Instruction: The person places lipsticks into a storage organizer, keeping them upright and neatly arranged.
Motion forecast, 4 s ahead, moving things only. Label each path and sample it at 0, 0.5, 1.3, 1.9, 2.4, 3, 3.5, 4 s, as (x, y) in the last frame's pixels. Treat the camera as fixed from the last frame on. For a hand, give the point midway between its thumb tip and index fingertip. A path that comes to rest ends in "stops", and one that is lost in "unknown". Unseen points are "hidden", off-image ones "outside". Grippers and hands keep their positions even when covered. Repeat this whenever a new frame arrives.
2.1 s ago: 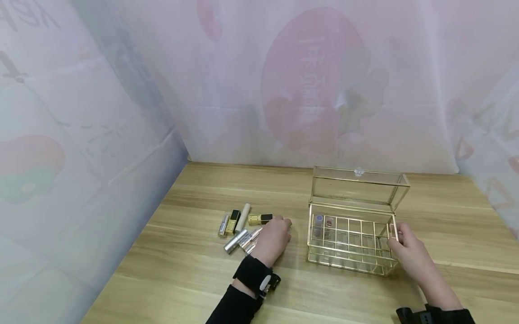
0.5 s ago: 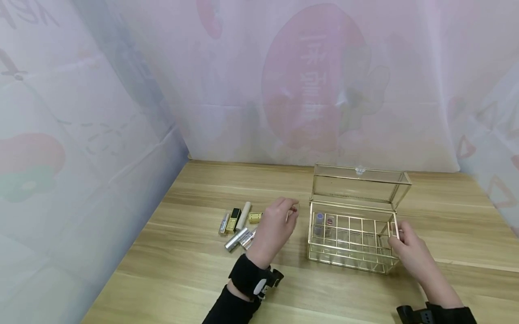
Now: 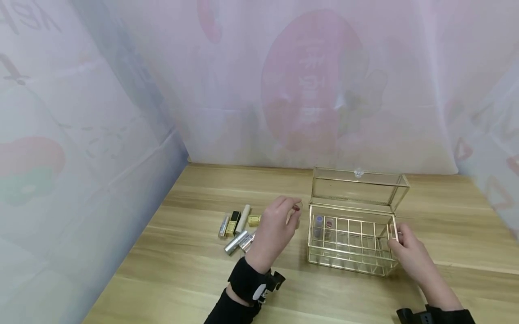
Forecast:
rose-pink metallic lipstick: (297, 210) (303, 211) (319, 218) (323, 225) (321, 228) hidden hidden hidden
left hand: (294, 207) (300, 205) (316, 213) (321, 222) (319, 226) stops

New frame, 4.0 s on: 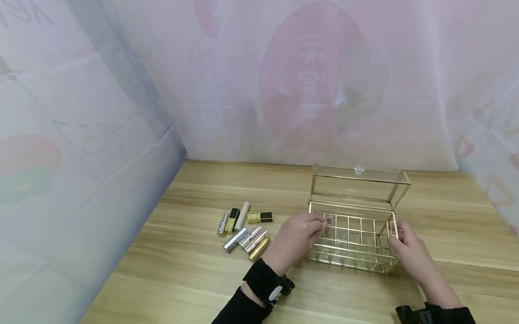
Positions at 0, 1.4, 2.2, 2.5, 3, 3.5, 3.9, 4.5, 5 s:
left hand: (318, 227) (315, 231) (315, 231) (318, 231) (316, 232) (306, 229) (285, 228) (268, 236) (263, 240)

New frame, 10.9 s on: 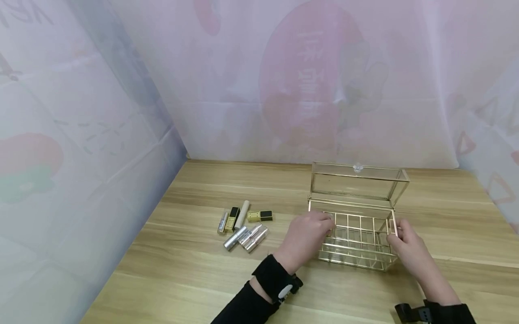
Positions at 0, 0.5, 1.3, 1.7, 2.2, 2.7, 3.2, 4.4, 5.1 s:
left hand: (324, 228) (323, 230) (323, 229) (322, 229) (314, 231) (295, 223) (270, 228) (262, 232) (269, 222)

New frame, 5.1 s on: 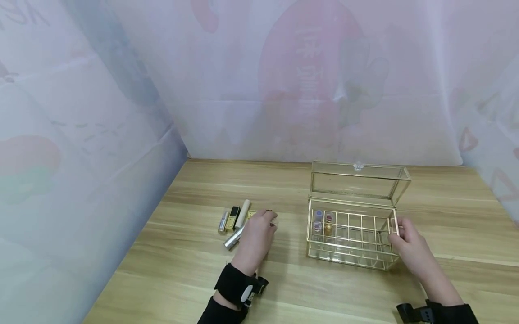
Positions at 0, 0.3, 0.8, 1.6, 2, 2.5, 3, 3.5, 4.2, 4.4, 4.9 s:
rose-gold metallic lipstick: hidden (281, 226) (295, 218) (319, 223) (321, 226) (318, 230) (317, 235) hidden hidden hidden hidden
left hand: (269, 221) (277, 214) (291, 208) (317, 216) (317, 221) (316, 226) (316, 232) (315, 234) (314, 236) stops

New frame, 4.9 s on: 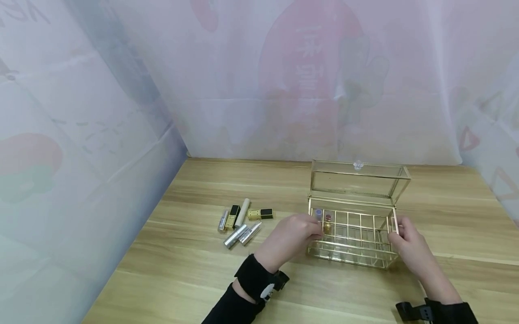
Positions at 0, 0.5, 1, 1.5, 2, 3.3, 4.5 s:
slim silver-white lipstick: (252, 233) (252, 233) (252, 233) hidden hidden (270, 217) hidden
left hand: (314, 237) (313, 236) (287, 219) (259, 220) (255, 222) (265, 216) unknown

